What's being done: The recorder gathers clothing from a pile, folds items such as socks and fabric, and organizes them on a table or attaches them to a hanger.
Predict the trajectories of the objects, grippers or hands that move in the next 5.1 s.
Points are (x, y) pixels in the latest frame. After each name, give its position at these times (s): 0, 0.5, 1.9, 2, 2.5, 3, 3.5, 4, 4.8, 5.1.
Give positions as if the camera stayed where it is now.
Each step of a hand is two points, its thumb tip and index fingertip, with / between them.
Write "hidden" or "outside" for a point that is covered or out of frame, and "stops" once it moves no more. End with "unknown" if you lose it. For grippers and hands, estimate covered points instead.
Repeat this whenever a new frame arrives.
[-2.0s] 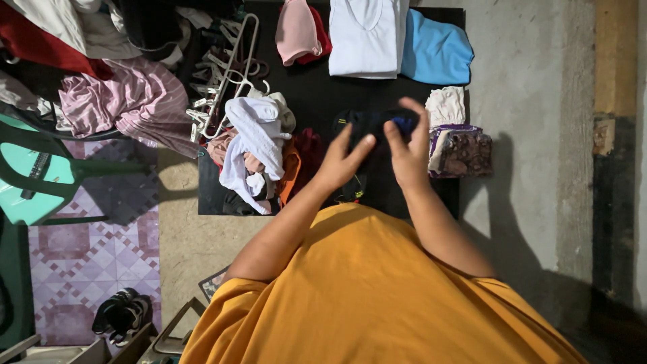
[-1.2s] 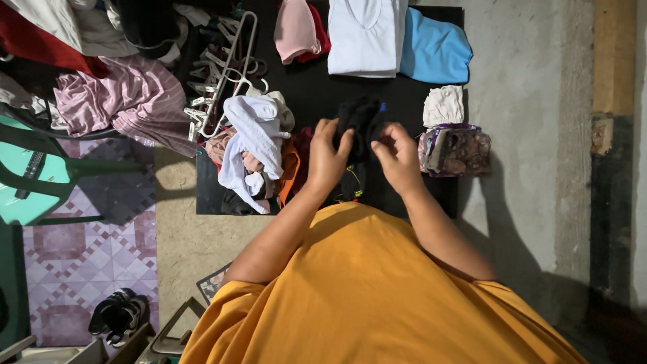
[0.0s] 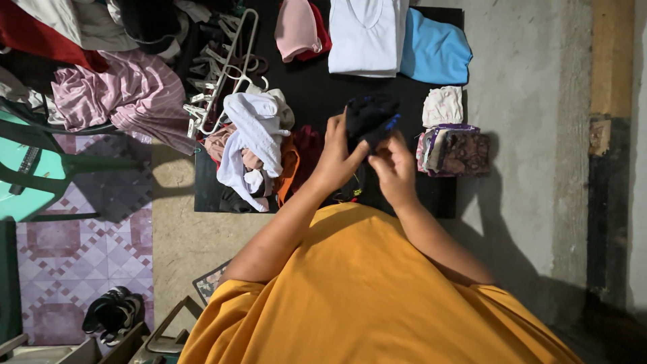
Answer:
black socks with blue marks: (370, 120) (344, 127) (408, 120) (409, 122) (412, 96) stops
black socks with yellow stripes: (351, 185) (351, 185) (351, 185) (351, 185) (351, 185) (336, 162) (365, 134) (379, 133) (380, 128) (385, 143)
left hand: (363, 142)/(350, 106) (333, 117)/(340, 105) (356, 147)/(358, 139) (345, 158)/(348, 155) (322, 181)/(323, 183) (324, 144)/(331, 141) (333, 126)/(351, 126) (332, 116)/(326, 111) (370, 153)/(369, 128) (369, 158)/(367, 116)
right hand: (369, 157)/(373, 151) (381, 155)/(379, 146) (399, 130)/(413, 120) (399, 131)/(416, 121) (354, 160)/(365, 170) (354, 182)/(343, 171) (385, 134)/(389, 114) (413, 143)/(411, 104) (411, 107)/(401, 97) (411, 105)/(416, 75)

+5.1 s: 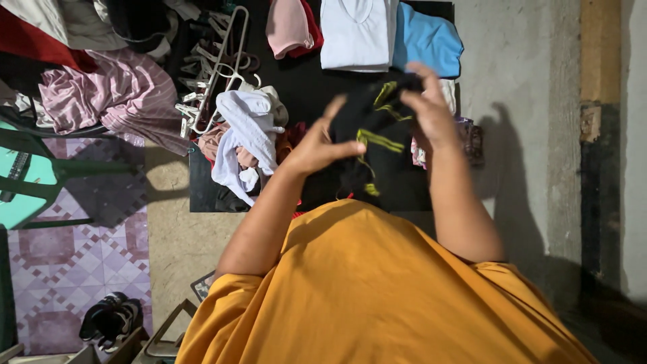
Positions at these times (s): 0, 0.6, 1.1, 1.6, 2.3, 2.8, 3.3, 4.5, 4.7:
black socks with yellow stripes: (376, 126) (355, 119) (387, 131) (370, 136) (350, 115) (351, 119) (351, 115) (338, 122) (334, 117)
left hand: (362, 148)/(359, 107) (350, 114)/(347, 102) (356, 153)/(356, 145) (363, 148)/(355, 138) (340, 127)/(343, 108) (341, 141)/(328, 122) (355, 137)/(331, 132) (318, 115)/(323, 111) (320, 109)/(330, 111)
right hand: (403, 96)/(407, 67) (367, 135)/(359, 112) (423, 98)/(365, 115) (375, 136)/(374, 115) (349, 168)/(360, 143) (371, 139)/(370, 127) (361, 145)/(364, 132) (359, 149)/(361, 137) (343, 143)/(350, 135)

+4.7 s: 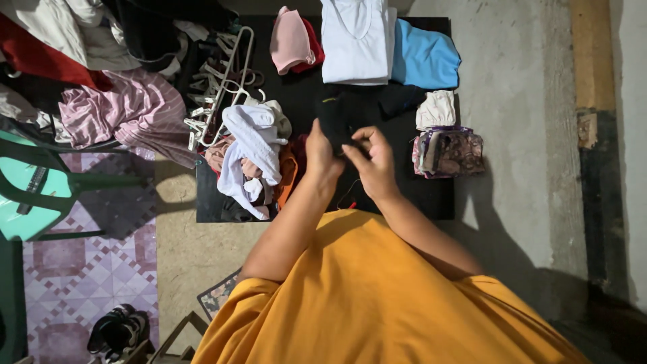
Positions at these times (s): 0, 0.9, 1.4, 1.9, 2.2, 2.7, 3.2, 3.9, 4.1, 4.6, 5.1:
black socks with yellow stripes: (337, 122) (356, 139) (363, 123) (398, 126) (397, 120) (403, 122) stops
white sock: hidden hidden hidden hidden hidden (237, 117) (237, 117) (256, 129) (304, 111) (379, 131) (365, 138)
white sock: hidden hidden hidden hidden hidden (260, 151) (308, 161) (379, 143) (378, 132) (372, 186) (362, 184)
left hand: (323, 116)/(333, 117) (351, 131)/(366, 127) (349, 122)/(346, 118) (326, 185)/(317, 174) (306, 181)/(300, 178) (267, 168)/(257, 173) (291, 172)/(287, 167) (243, 133)/(239, 118) (291, 141)/(306, 110) (355, 181)/(362, 163) (351, 142)/(359, 141)
right hand: (346, 148)/(352, 140) (374, 111)/(370, 111) (356, 139)/(367, 107) (404, 129)/(409, 133) (391, 129)/(407, 127) (295, 167)/(294, 168) (315, 147)/(309, 140) (392, 138)/(388, 125) (400, 126)/(388, 117) (383, 130)/(377, 124) (360, 165)/(360, 145)

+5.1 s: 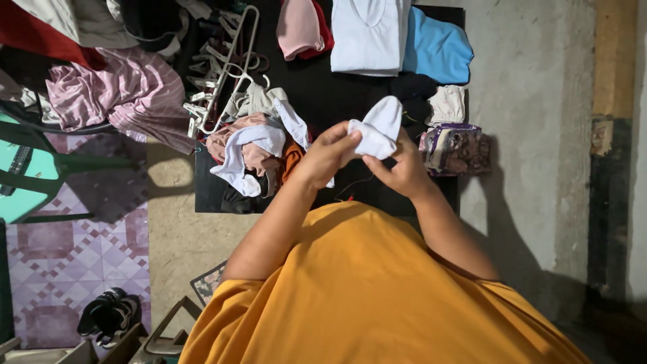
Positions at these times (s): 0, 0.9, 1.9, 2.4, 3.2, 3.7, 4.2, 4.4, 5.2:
white sock: (378, 128) (401, 96) (370, 136) (374, 142) (365, 140) (362, 141) (358, 148) stops
white sock: (361, 165) (319, 130) stops
left hand: (357, 133)/(366, 131) (357, 156)/(359, 155) (342, 122)/(349, 122) (362, 132)/(373, 131) (359, 140)/(358, 139) (348, 144)/(348, 138) (347, 145)/(350, 142) (357, 145)/(360, 142) (349, 153)/(349, 146)
right hand: (367, 157)/(367, 136) (500, 91)/(452, 42) (407, 118)/(403, 112) (390, 131)/(398, 107) (385, 139)/(380, 135) (379, 143)/(371, 136) (370, 150)/(364, 142) (369, 147)/(367, 139) (364, 150)/(364, 142)

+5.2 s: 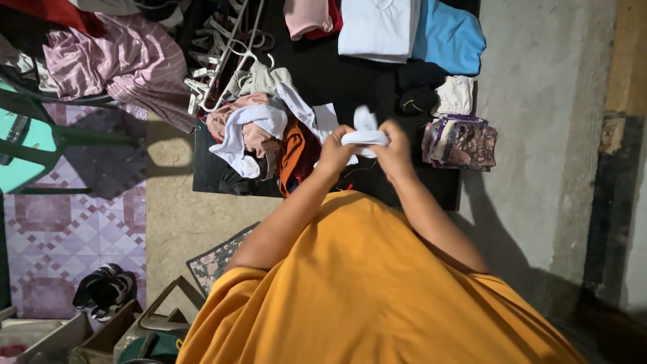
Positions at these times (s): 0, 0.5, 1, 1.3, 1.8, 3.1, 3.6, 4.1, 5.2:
white sock: (364, 134) (367, 133) (366, 138) (376, 140) (379, 134) (332, 101) (325, 110) stops
white sock: (327, 120) (327, 120) (327, 120) (327, 120) (327, 120) (327, 120) (341, 116) (352, 125) (358, 126)
left hand: (355, 145)/(355, 137) (356, 139)/(360, 131) (357, 135)/(351, 121) (366, 151)/(374, 143) (370, 155)/(372, 157) (295, 137)/(289, 127) (348, 149)/(342, 146) (325, 127)/(331, 130) (345, 135)/(342, 128)
right hand: (371, 142)/(372, 134) (375, 142)/(378, 129) (373, 145)/(367, 133) (384, 123)/(379, 121) (412, 111)/(388, 114) (364, 156)/(353, 140) (353, 139)/(346, 134) (363, 141)/(362, 127) (372, 132)/(362, 125)

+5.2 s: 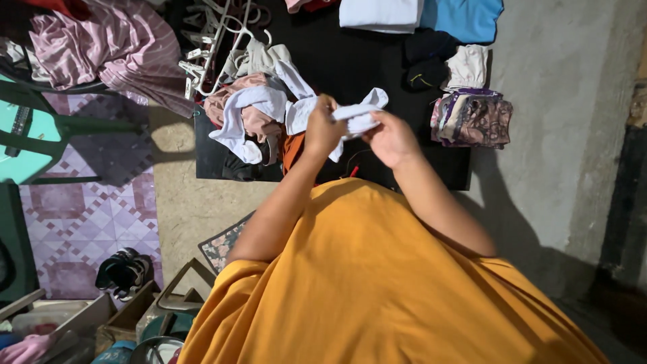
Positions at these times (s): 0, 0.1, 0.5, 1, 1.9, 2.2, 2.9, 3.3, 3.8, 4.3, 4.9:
white sock: (305, 113) (305, 113) (305, 113) (305, 113) (305, 113) (305, 113) (305, 113) (305, 113) (305, 113) (305, 113) (346, 111)
white sock: (355, 118) (356, 118) (365, 109) (364, 115) (368, 121) (381, 137) (368, 102) (440, 114) (401, 137) (385, 148) (373, 150)
left hand: (345, 120)/(342, 112) (342, 116)/(344, 110) (348, 118)/(349, 104) (355, 120)/(354, 109) (358, 130)/(367, 120) (368, 144)/(384, 129) (271, 98)/(275, 98) (214, 103)/(223, 116) (354, 141)/(351, 102) (387, 148)/(383, 145) (348, 113)/(351, 105)
right hand: (374, 116)/(363, 108) (366, 125)/(360, 107) (375, 115)/(369, 103) (367, 124)/(366, 115) (377, 99)/(372, 102) (383, 95)/(374, 103) (481, 85)/(475, 82) (490, 93)/(486, 90) (446, 106)/(439, 113) (395, 159)/(391, 125) (389, 135)/(386, 133)

